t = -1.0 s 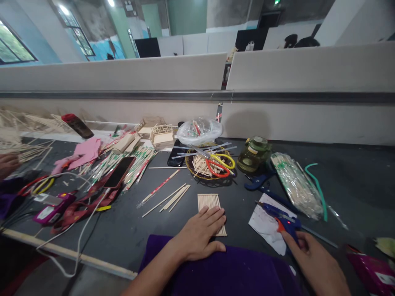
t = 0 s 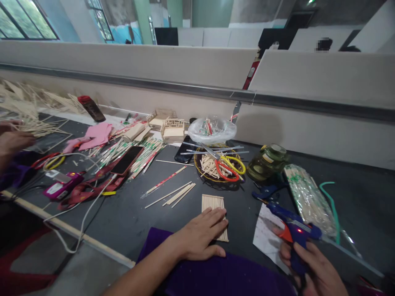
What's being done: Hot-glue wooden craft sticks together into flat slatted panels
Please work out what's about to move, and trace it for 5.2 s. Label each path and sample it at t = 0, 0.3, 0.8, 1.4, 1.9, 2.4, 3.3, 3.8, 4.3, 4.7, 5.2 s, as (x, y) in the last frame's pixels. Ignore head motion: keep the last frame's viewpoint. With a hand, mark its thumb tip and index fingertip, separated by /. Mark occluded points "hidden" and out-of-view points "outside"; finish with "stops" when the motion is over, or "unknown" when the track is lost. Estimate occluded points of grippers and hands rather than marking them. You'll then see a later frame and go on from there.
blue hot glue gun: (296, 230) (288, 227) (280, 224) (274, 224) (238, 222) (222, 209) (222, 207) (222, 207) (225, 207) stops
right hand: (292, 242)/(288, 242) (283, 240)/(278, 240) (276, 239)/(270, 234) (271, 239)/(266, 229) (236, 232)/(233, 220) (224, 220)/(221, 212) (223, 219)/(221, 212) (224, 220)/(221, 213) (226, 220)/(223, 213) stops

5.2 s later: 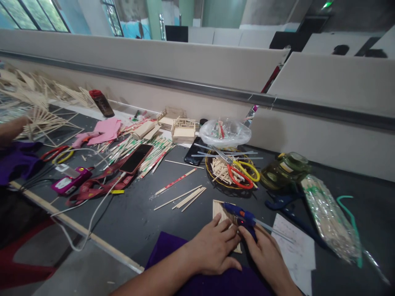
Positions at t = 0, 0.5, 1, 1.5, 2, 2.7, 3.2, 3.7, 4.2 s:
blue hot glue gun: (243, 216) (246, 217) (247, 217) (247, 217) (250, 217) (254, 220) (257, 221) stops
right hand: (244, 229)/(237, 222) (247, 230)/(241, 225) (247, 229)/(243, 220) (247, 229)/(242, 223) (250, 230)/(245, 224) (255, 232)/(249, 225) (256, 232)/(251, 227) (258, 232)/(253, 228) (260, 233)/(255, 229)

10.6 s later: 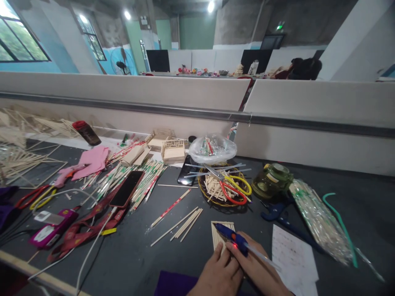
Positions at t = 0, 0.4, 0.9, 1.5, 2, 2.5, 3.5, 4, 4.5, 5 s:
blue hot glue gun: (235, 238) (235, 238) (240, 240) (247, 240) (252, 242) (256, 243) (258, 245) (259, 245) (259, 246) (273, 250)
left hand: outside/(246, 265) (248, 295)/(247, 263) outside/(246, 262) outside/(246, 261) outside/(246, 262) outside/(246, 261) outside/(248, 262) outside/(248, 262) outside/(249, 263) outside/(250, 265)
right hand: (230, 241)/(230, 245) (231, 243)/(230, 245) (236, 244)/(233, 240) (242, 245)/(241, 239) (248, 248)/(247, 242) (252, 248)/(249, 245) (253, 249)/(250, 244) (253, 250)/(250, 245) (253, 251)/(251, 246) (265, 254)/(264, 267)

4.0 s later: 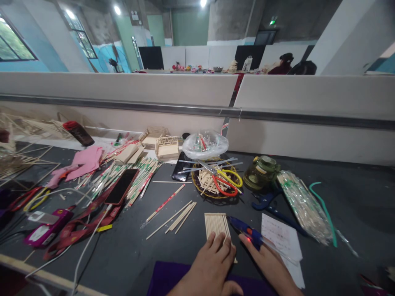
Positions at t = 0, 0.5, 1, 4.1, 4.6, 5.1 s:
blue hot glue gun: (248, 233) (249, 234) (261, 236) hidden hidden hidden
slatted wooden stick panel: (218, 234) (219, 234) (220, 235) (217, 225) (218, 217) (220, 232)
left hand: outside/(238, 249) outside/(238, 249) (242, 293)/(239, 250) (217, 215)/(216, 212) (207, 215)/(210, 212) (224, 217)/(219, 211)
right hand: (243, 237)/(241, 233) (243, 238)/(241, 234) (253, 240)/(253, 252) unknown

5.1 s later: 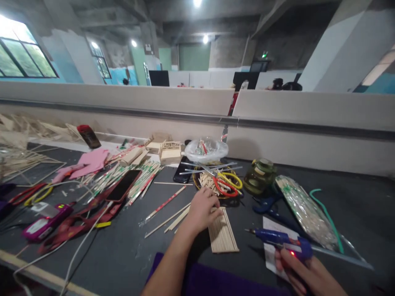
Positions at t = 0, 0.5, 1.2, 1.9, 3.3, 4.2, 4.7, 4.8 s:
blue hot glue gun: hidden (265, 241) (239, 230) (238, 232) (242, 231) (245, 232) stops
left hand: (225, 214)/(220, 209) (226, 229)/(220, 226) (219, 229)/(218, 227) stops

